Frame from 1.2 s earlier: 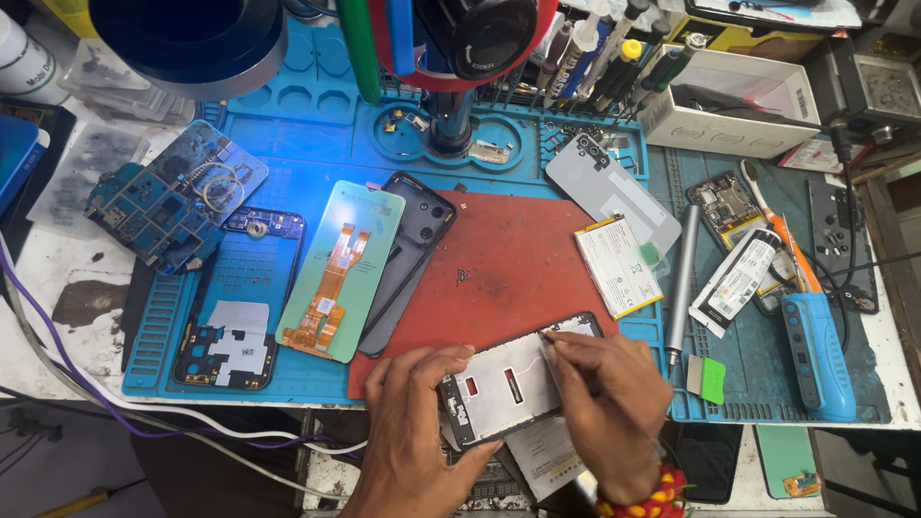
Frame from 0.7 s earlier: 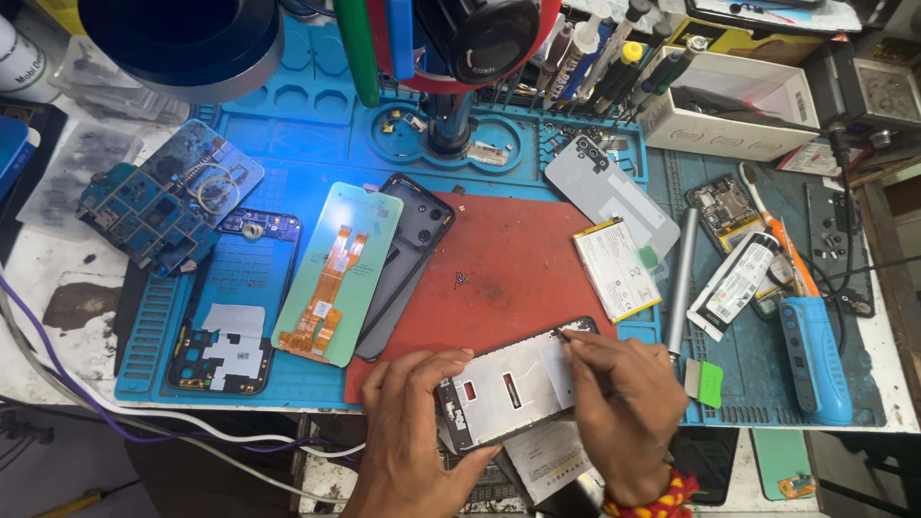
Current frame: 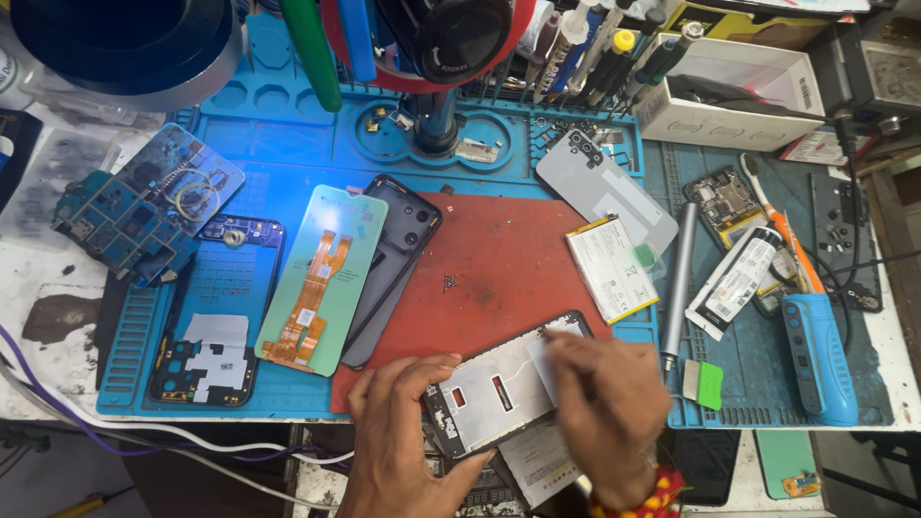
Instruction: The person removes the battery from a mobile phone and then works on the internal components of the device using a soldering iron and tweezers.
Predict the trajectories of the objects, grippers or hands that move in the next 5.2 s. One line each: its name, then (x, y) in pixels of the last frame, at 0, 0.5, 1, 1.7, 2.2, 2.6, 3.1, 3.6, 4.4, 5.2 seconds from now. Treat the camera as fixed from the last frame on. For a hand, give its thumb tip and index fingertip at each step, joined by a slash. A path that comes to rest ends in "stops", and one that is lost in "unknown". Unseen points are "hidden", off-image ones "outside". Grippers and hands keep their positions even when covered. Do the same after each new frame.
black phone frame with silver inner plate: (507, 384) (507, 387) (506, 385) (511, 385) (515, 385) (515, 385) (505, 384) (502, 388) (526, 382) (525, 380)
black tweezers: hidden hidden hidden (657, 406) (614, 492) (672, 446) (578, 385) (605, 339) (635, 425) (650, 423)
left hand: (480, 454)/(443, 368) (480, 454)/(446, 368) (480, 452)/(446, 368) (494, 463)/(447, 358) outside/(514, 504) outside/(465, 507) (536, 441)/(483, 329) (530, 435)/(491, 341) (537, 437)/(506, 362) (558, 453)/(526, 360)
right hand: (544, 353)/(548, 352) (566, 345)/(570, 344) (566, 343)/(571, 342) (590, 359)/(595, 350) (560, 502)/(552, 503) (620, 433)/(616, 410) (529, 365)/(532, 355) (552, 333)/(548, 330) (588, 416)/(594, 400) (607, 374)/(623, 357)

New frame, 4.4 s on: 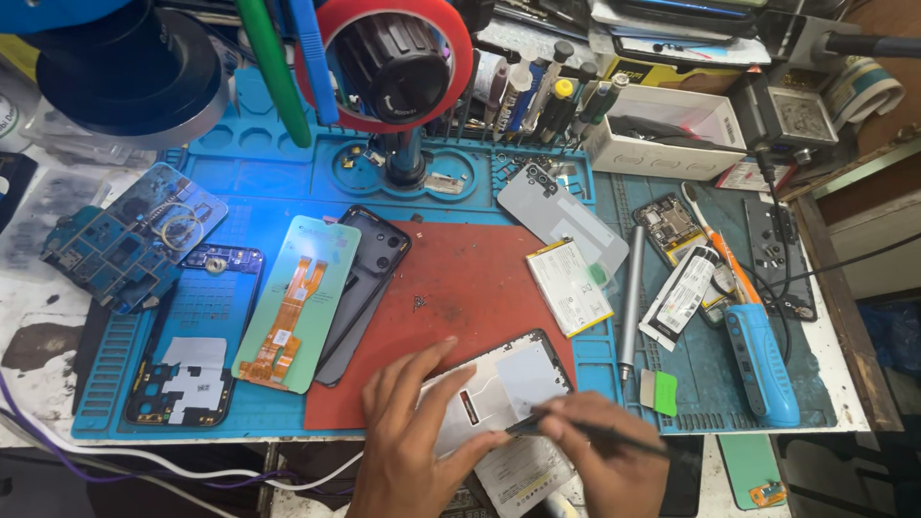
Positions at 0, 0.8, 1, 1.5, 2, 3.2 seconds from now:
black tweezers: (593, 430) (605, 425) (588, 406) (577, 416) (598, 380) (597, 390)
left hand: (501, 447)/(468, 376) (521, 461)/(488, 373) (517, 442)/(480, 338) (502, 443)/(476, 346) (504, 443)/(478, 349) (503, 441)/(472, 354)
right hand: (550, 425)/(555, 409) (565, 383)/(577, 365) (553, 369)/(562, 357) (548, 364)/(551, 357) (550, 355)/(552, 339) (554, 353)/(559, 345)

